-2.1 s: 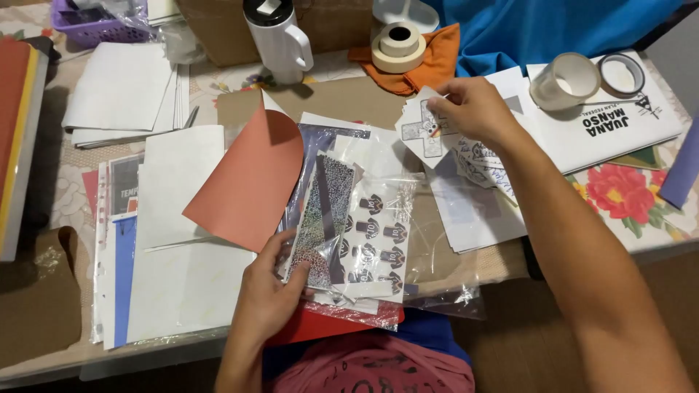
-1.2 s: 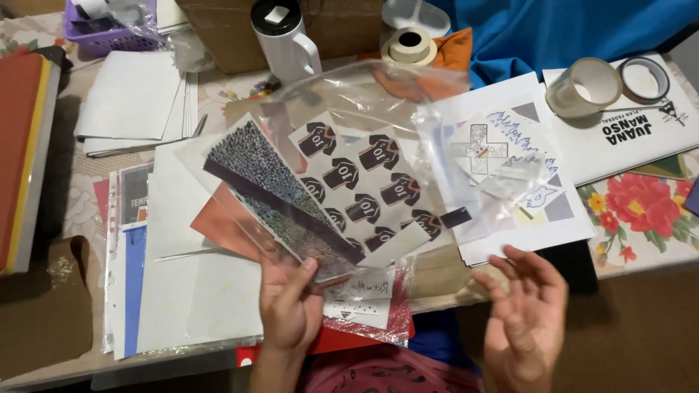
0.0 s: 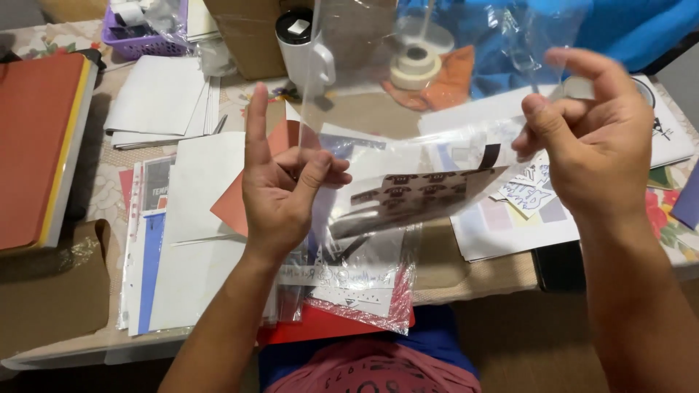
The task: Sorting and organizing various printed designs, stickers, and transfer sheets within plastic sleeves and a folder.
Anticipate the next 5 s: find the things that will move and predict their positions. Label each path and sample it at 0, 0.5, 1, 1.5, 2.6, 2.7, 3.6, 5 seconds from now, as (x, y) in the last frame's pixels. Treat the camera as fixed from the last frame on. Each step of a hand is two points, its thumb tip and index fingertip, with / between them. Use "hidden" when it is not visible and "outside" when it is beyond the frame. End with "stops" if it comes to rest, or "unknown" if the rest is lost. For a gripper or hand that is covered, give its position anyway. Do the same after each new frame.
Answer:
clear sleeve with jersey stickers and glitter sheet: (421, 164) (398, 175) (395, 201) (379, 237) (310, 192) (195, 109) (169, 107) (169, 107)
curled salmon-colored sheet: (235, 202) (235, 202) (235, 202) (235, 202) (235, 202) (235, 202) (273, 161) (209, 104)
left hand: (325, 154)/(257, 93) (343, 196)/(332, 133) (306, 173)/(308, 177) (298, 206)/(279, 167) (251, 224)/(248, 216) (159, 170)/(150, 163) (238, 174)/(234, 152) (356, 249)/(325, 207)
right hand: (525, 99)/(548, 57) (466, 180)/(475, 127) (496, 138)/(491, 157) (442, 246)/(466, 193) (433, 262)/(436, 201) (438, 254)/(446, 199) (380, 323)/(372, 306) (452, 302)/(460, 247)

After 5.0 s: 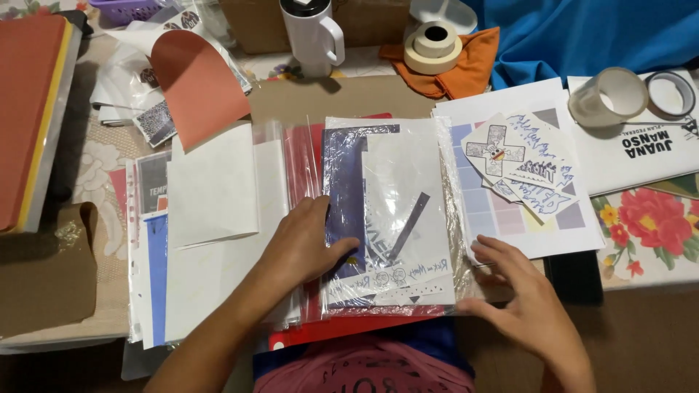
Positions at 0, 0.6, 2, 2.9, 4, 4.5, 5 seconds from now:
clear sleeve with blue sheets and color chart: (388, 216) (391, 218) (419, 202) (470, 177) (370, 205) (367, 223) (366, 209)
white paper scrap: (402, 186) (402, 186) hidden hidden hidden hidden (348, 193)
left hand: (359, 244)/(328, 197) (337, 218)/(321, 203) (330, 227)/(322, 214) (254, 132)/(224, 69) (341, 204)/(353, 172) (351, 271)/(353, 218) (348, 294)/(376, 232)
right hand: (458, 307)/(470, 249) (472, 274)/(456, 253) (528, 198)/(548, 180) (527, 273)/(502, 263) (417, 198)/(414, 176) (418, 265)/(409, 249) (415, 290)/(403, 282)

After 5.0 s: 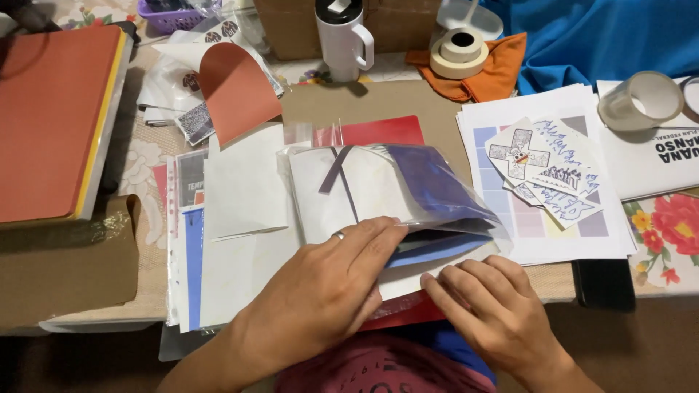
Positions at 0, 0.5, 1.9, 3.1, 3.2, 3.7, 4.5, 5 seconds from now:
clear sleeve with blue sheets and color chart: (393, 207) (411, 186) (419, 200) (406, 236) (407, 230) (401, 210) (393, 210) (379, 206)
white paper scrap: (377, 191) (391, 154) hidden hidden hidden hidden hidden hidden
left hand: (375, 287)/(404, 228) (381, 209)/(392, 204) (334, 245)/(382, 204) (352, 342)/(383, 233) (353, 325)/(378, 217) (373, 289)/(388, 176) (389, 315)/(407, 200) (390, 266)/(406, 222)
right hand: (440, 287)/(428, 279) (465, 240)/(441, 243) (429, 323)/(446, 210) (467, 332)/(455, 313) (458, 329)/(458, 298) (451, 227)/(433, 177) (437, 179)/(449, 194) (444, 220)/(437, 215)

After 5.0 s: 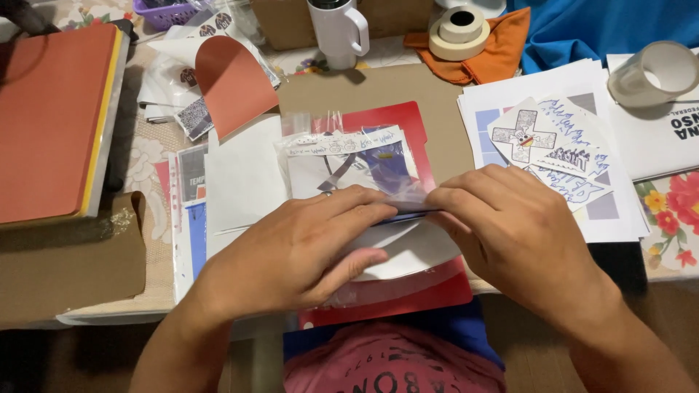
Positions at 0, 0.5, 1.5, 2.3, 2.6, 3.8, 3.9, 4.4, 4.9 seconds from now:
clear sleeve with blue sheets and color chart: (371, 194) (369, 195) (354, 178) (355, 175) (349, 173) (359, 190) (361, 190) (368, 195) (388, 203)
white paper scrap: hidden hidden hidden hidden hidden (368, 197) (370, 197) (373, 199) (384, 214)
left hand: (382, 255)/(398, 210) (360, 242)/(396, 213) (344, 241)/(350, 246) (346, 219)/(347, 213) (345, 223)/(344, 219) (346, 257)/(360, 230) (347, 259)/(364, 227) (343, 265)/(354, 235) (376, 256)/(386, 226)
right hand: (439, 206)/(432, 202) (427, 260)/(426, 261) (411, 243)/(406, 242) (418, 191)/(404, 185) (415, 203)/(403, 197) (425, 277)/(405, 270) (421, 277)/(400, 251) (433, 281)/(419, 266) (458, 270)/(456, 246)

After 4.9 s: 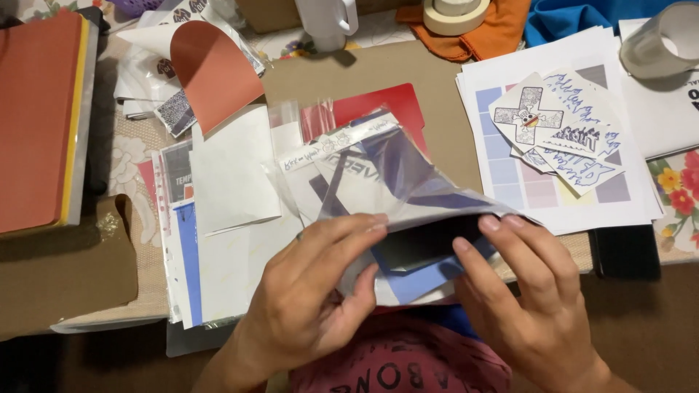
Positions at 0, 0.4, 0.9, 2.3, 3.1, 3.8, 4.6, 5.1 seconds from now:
clear sleeve with blue sheets and color chart: (382, 202) (371, 196) (378, 196) (363, 178) (359, 172) (353, 165) (357, 161) (358, 157)
white paper scrap: (378, 213) (388, 224) (399, 239) (387, 201) (374, 211) (378, 181) (379, 193) (385, 200)
left hand: (371, 263)/(380, 230) (369, 245)/(395, 219) (384, 267)/(400, 238) (363, 258)/(382, 200) (339, 245)/(362, 186) (347, 244)/(368, 178) (348, 236)/(373, 167) (368, 242)/(386, 177)
right hand: (461, 270)/(458, 245) (455, 253)/(454, 245) (466, 303)/(456, 301) (434, 259)/(412, 210) (407, 245)/(401, 235) (410, 188)/(400, 179) (389, 222)/(399, 214) (386, 232)/(406, 186)

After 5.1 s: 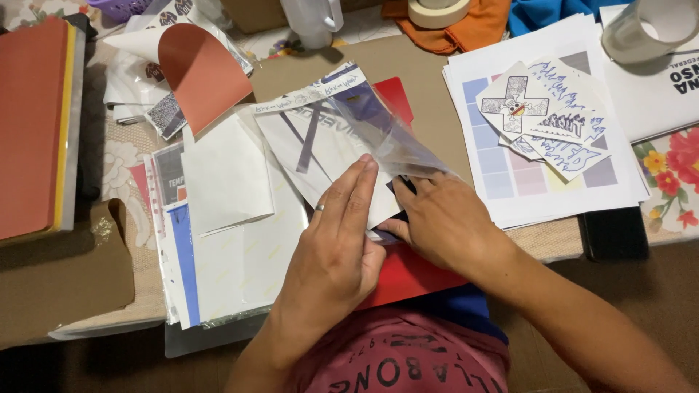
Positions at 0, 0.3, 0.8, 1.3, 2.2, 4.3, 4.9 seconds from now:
clear sleeve with blue sheets and color chart: (347, 151) (349, 150) (346, 148) (348, 151) (353, 149) (371, 175) (379, 170)
white paper scrap: (377, 194) (379, 194) (373, 170) (333, 120) (391, 204) hidden hidden
left hand: (359, 235)/(373, 168) (356, 229)/(372, 162) (348, 221)/(364, 146) (329, 215)/(348, 142) (341, 211)/(334, 144) (377, 238)/(406, 172) (390, 270)/(403, 262)
right hand: (379, 225)/(397, 179) (383, 222)/(390, 158) (387, 186)/(379, 124) (364, 122)/(346, 105) (415, 269)/(407, 222) unknown

